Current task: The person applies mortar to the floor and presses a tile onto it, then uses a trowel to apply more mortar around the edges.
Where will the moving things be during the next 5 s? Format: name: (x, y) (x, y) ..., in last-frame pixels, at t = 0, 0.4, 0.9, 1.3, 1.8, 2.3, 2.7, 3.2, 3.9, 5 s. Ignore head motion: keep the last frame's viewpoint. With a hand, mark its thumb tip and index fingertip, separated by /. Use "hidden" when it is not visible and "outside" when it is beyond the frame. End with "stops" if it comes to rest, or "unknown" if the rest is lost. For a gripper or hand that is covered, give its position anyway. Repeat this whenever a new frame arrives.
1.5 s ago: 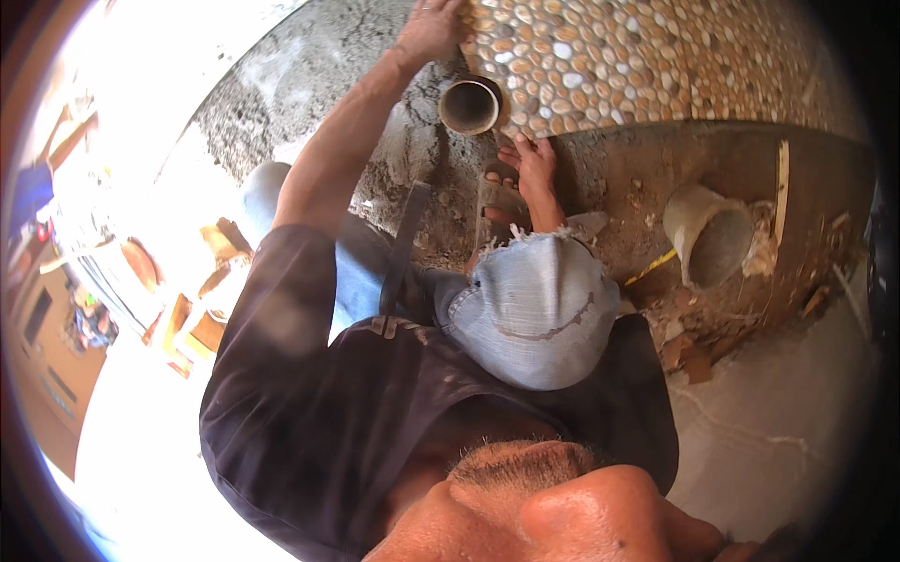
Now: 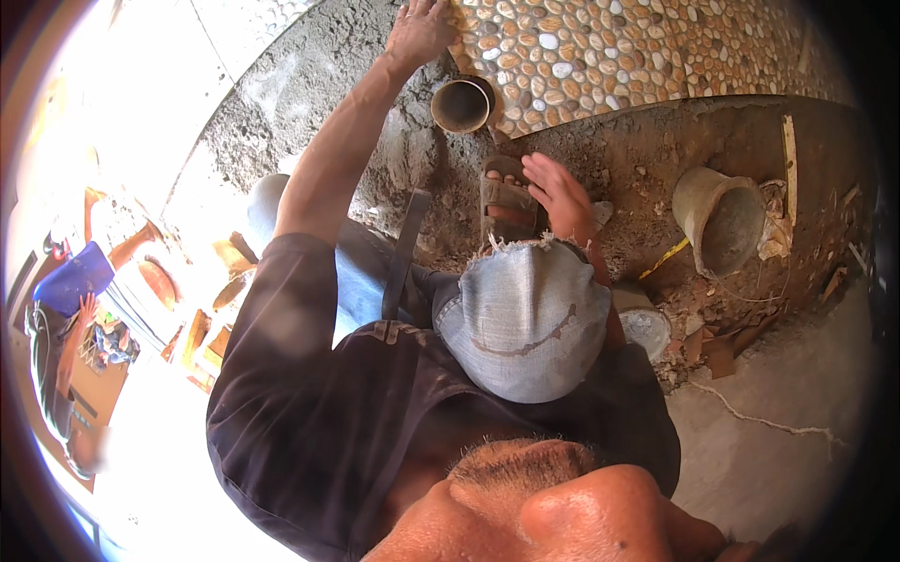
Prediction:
pebble-pattern tile with pipe notch: (565, 49) (557, 42) (557, 42) (557, 42) (557, 42) (557, 42) (557, 42) (557, 42) (561, 53) (531, 15)
left hand: (452, 31)/outside (439, 37)/(444, 1) (476, 282)/(542, 240) (454, 236)/(497, 208) (468, 222)/(489, 190) (459, 189)/(472, 157) (473, 53)/(473, 8) (479, 65)/(484, 12) (489, 60)/(480, 14) (505, 140)/(506, 151)
right hand: (556, 167)/(537, 155) (585, 272)/(567, 232) (564, 278)/(551, 250) (570, 128)/(573, 127) (592, 68)/(627, 45) (582, 72)/(620, 41) (587, 75)/(622, 42) unknown

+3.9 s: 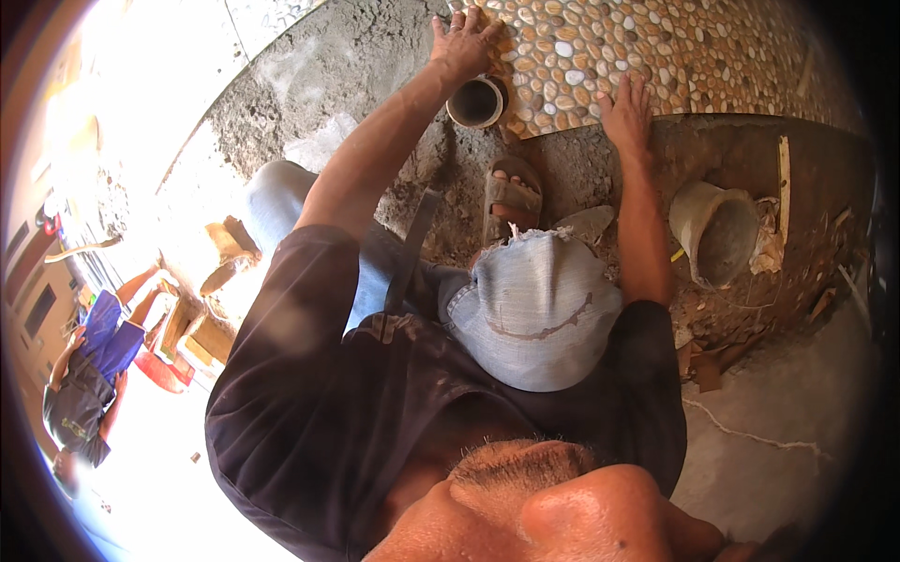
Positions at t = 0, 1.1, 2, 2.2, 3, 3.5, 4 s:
pebble-pattern tile with pipe notch: (579, 59) (554, 22) (564, 20) (567, 19) (562, 29) (546, 5) (546, 5)
left hand: (505, 64)/(500, 19) (512, 143)/(512, 154) (522, 114)/(540, 135) (519, 119)/(536, 143) (515, 134)/(528, 150) (500, 171)/(508, 175) (288, 487)/(317, 444)
right hand: (601, 93)/(628, 74) (552, 125)/(551, 129) (663, 119)/(680, 103) (659, 116)/(668, 101) (628, 132)/(635, 123) (604, 146)/(613, 130) (541, 416)/(553, 343)

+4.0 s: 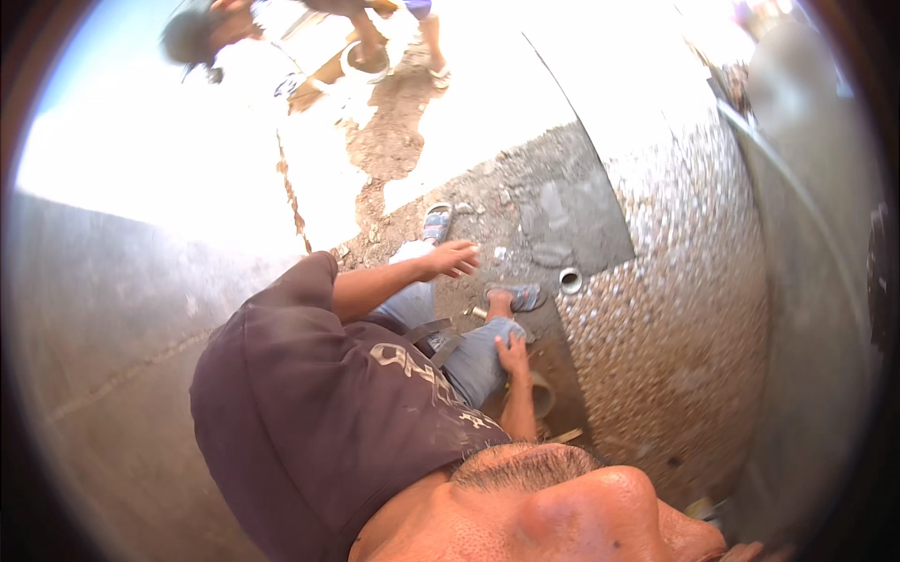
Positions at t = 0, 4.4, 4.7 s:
left hand: (476, 247)/(477, 250) (156, 149)/(144, 152) (156, 151)/(143, 155)
right hand: (496, 339)/(513, 333) (304, 15)/(304, 13) outside

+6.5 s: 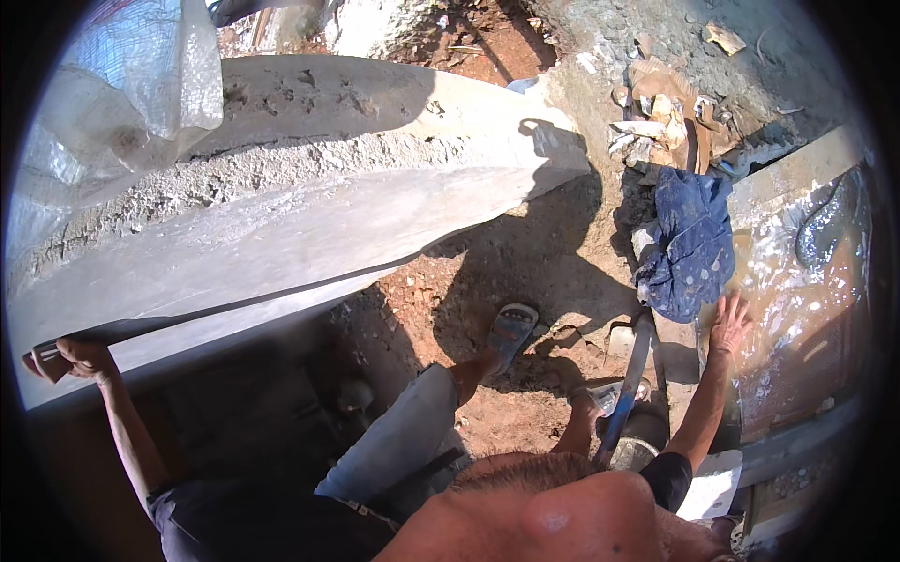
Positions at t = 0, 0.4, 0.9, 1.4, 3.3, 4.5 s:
uncut pebble-pattern tile: (795, 330) (802, 327) (843, 335) hidden (329, 479) (366, 510)
right hand: (723, 315)/(725, 296) (735, 324)/(739, 307) (831, 354)/(841, 327) unknown

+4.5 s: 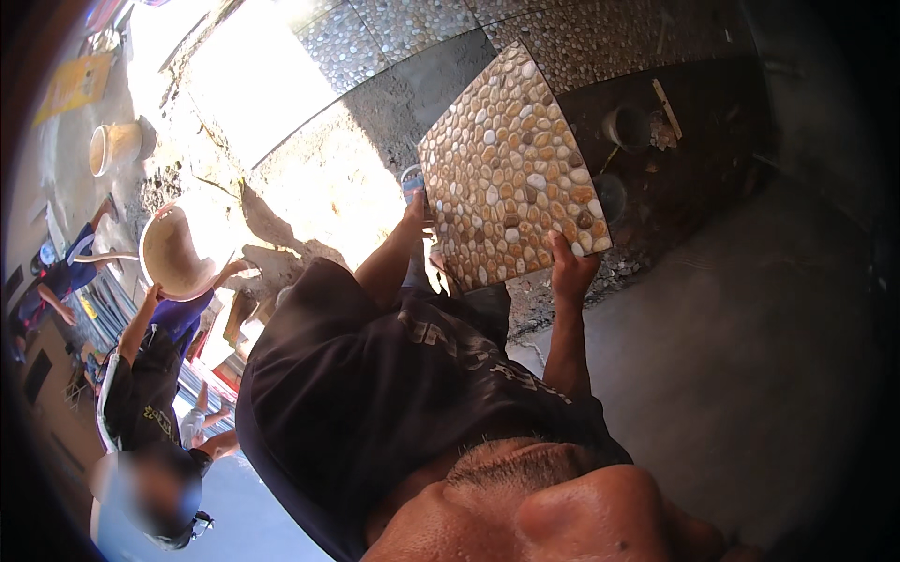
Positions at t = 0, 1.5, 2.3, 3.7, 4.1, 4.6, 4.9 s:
uncut pebble-pattern tile: (506, 176) (442, 119) (410, 159) (438, 105) (458, 101) stops
left hand: (417, 191)/(434, 206) (378, 139)/(387, 142) (330, 136)/(332, 126) (364, 84)/(357, 85) (431, 49)/(422, 52) (441, 49)/(434, 50) (438, 52)/(436, 52)
right hand: (552, 231)/(561, 219) (508, 128)/(503, 121) (490, 151)/(484, 149) (471, 146)/(465, 148) (477, 151)/(472, 155) (475, 146)/(469, 148) (474, 145)/(468, 146)

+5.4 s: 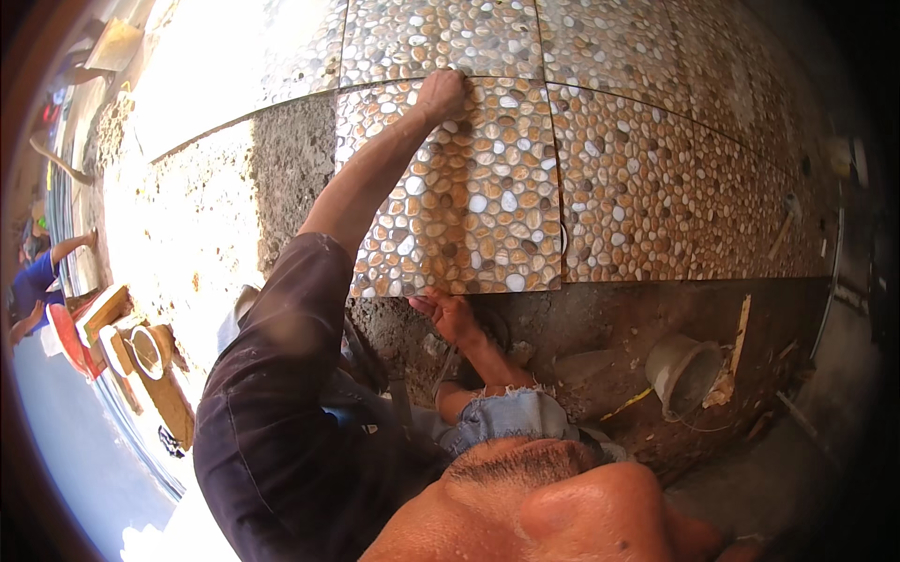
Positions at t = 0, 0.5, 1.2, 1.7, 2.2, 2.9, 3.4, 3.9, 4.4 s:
uncut pebble-pattern tile: (457, 185) (449, 186) (444, 186) (441, 185) (438, 182) (451, 180) (444, 178) (445, 179) (437, 178)
left hand: (469, 96)/(459, 91) (459, 97)/(455, 86) (339, 154)/(334, 151) (347, 152)/(349, 154) (346, 151)/(350, 154) (343, 154)/(344, 153) (335, 155)/(331, 148) stops
right hand: (430, 288)/(421, 280) (429, 288)/(418, 282) (435, 285)/(423, 284) (442, 285)/(430, 290) (435, 281)/(422, 284) (433, 275)/(423, 277) (421, 275)/(407, 273) (421, 275)/(407, 273) (465, 326)/(458, 317)

